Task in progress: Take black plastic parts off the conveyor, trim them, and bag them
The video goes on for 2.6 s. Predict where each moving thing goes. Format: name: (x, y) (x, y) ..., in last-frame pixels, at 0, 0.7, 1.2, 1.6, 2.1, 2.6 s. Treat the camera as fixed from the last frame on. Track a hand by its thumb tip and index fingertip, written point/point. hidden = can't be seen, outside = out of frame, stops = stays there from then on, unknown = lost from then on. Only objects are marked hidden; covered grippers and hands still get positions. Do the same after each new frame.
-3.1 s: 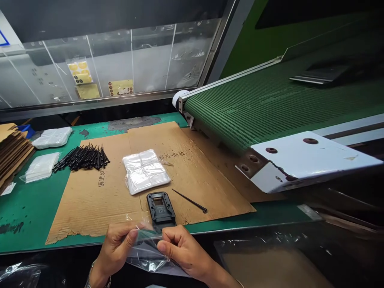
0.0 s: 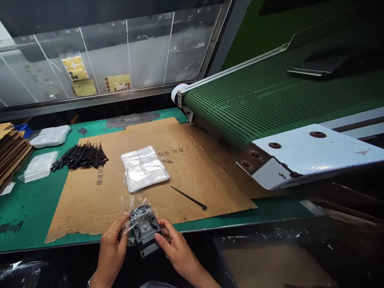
black plastic bracket: hidden (132, 224) (143, 219) (128, 221) (126, 226) (133, 253)
clear plastic bag: (137, 218) (146, 221) (155, 237) (142, 227) (137, 227) (147, 258)
left hand: (126, 228)/(130, 215) (170, 252)/(176, 244) (125, 220)/(125, 209) (125, 212)/(126, 213) (123, 222)/(119, 212) (137, 248)/(142, 243)

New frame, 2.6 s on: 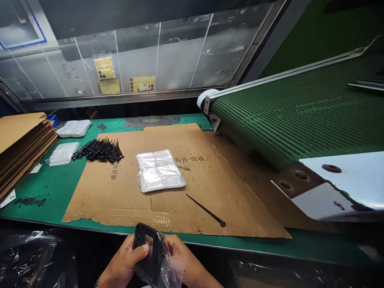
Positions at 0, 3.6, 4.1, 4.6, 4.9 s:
black plastic bracket: (369, 82) hidden (277, 207) (176, 238) (176, 243)
right hand: (149, 255)/(157, 264) outside (308, 200)/(257, 185) (191, 234)/(179, 224) (193, 241)/(180, 225)

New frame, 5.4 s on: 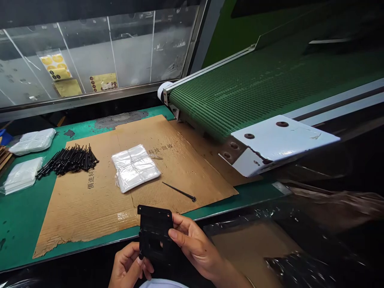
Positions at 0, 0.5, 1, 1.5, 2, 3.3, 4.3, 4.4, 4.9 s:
black plastic bracket: (156, 236) (155, 240) (159, 246) (128, 242) (128, 232) (131, 232) (141, 256) (141, 258) (138, 250)
thin black trimming tool: (179, 191) (179, 191) (179, 191) (179, 190) (163, 212) (148, 252) (156, 257) (154, 258) (158, 282)
left hand: (142, 254)/(151, 249) (143, 262)/(148, 250) (134, 248)/(146, 243) (129, 244)/(123, 232) (125, 231)/(125, 224) (125, 231)/(126, 226) (142, 241)/(143, 223) (143, 241)/(143, 223) (140, 238)/(140, 224)
right hand: (168, 230)/(157, 222) (167, 232)/(156, 219) (171, 251)/(155, 242) (178, 194)/(174, 189) (164, 212)/(165, 225) (147, 252)/(155, 267) (154, 256)/(163, 265) (152, 257)/(163, 266) (159, 277)/(172, 283)

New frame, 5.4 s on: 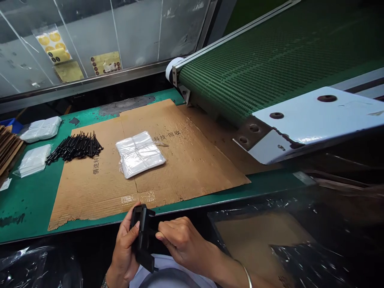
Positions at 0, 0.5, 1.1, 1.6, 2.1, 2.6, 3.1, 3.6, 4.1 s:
black plastic bracket: (143, 237) (146, 255) (148, 258) (156, 251) (140, 225) (147, 242) (143, 237) (146, 243) (129, 242)
thin black trimming tool: (157, 232) (159, 226) (158, 245) (157, 235) (156, 226) (154, 218) (160, 261) (157, 221) (168, 191)
left hand: (141, 221)/(139, 202) (141, 237)/(141, 223) (143, 243)/(147, 228) (151, 238)/(154, 223) (136, 211)/(136, 205) (144, 221)/(141, 208) (138, 218)/(137, 206) (137, 221)/(134, 203) (138, 224)/(148, 212)
right hand: (158, 235)/(164, 243) (161, 227)/(168, 239) (161, 244)/(171, 254) (169, 263)/(162, 245) (165, 268)/(158, 251) (157, 222)/(161, 232) (168, 262)/(173, 263) (161, 221)/(164, 236) (169, 191)/(173, 201)

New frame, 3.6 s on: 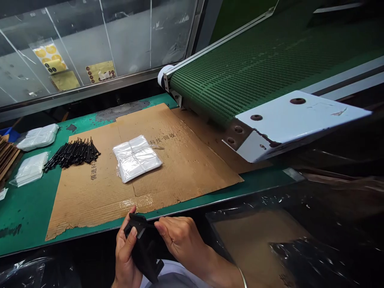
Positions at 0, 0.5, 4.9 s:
black plastic bracket: (145, 246) (127, 247) (143, 193)
thin black trimming tool: (154, 223) (164, 193) (184, 182)
left hand: (135, 225)/(131, 206) (136, 227)/(146, 215) unknown
right hand: (157, 222)/(161, 238) (165, 193)/(170, 203) unknown

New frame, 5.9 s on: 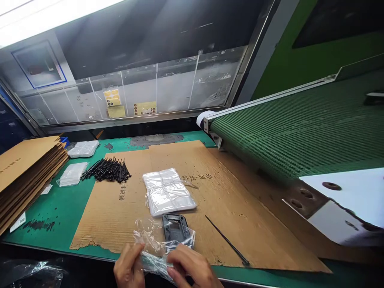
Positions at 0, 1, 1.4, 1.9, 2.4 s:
black plastic bracket: (177, 234) (171, 270) (165, 268) (166, 251) (174, 254)
clear plastic bag: (162, 248) (162, 242) (158, 235) (175, 246) (186, 270)
left hand: (137, 250)/(144, 245) (147, 243)/(151, 240) (160, 255)/(166, 249) outside/(195, 278) outside/(171, 259)

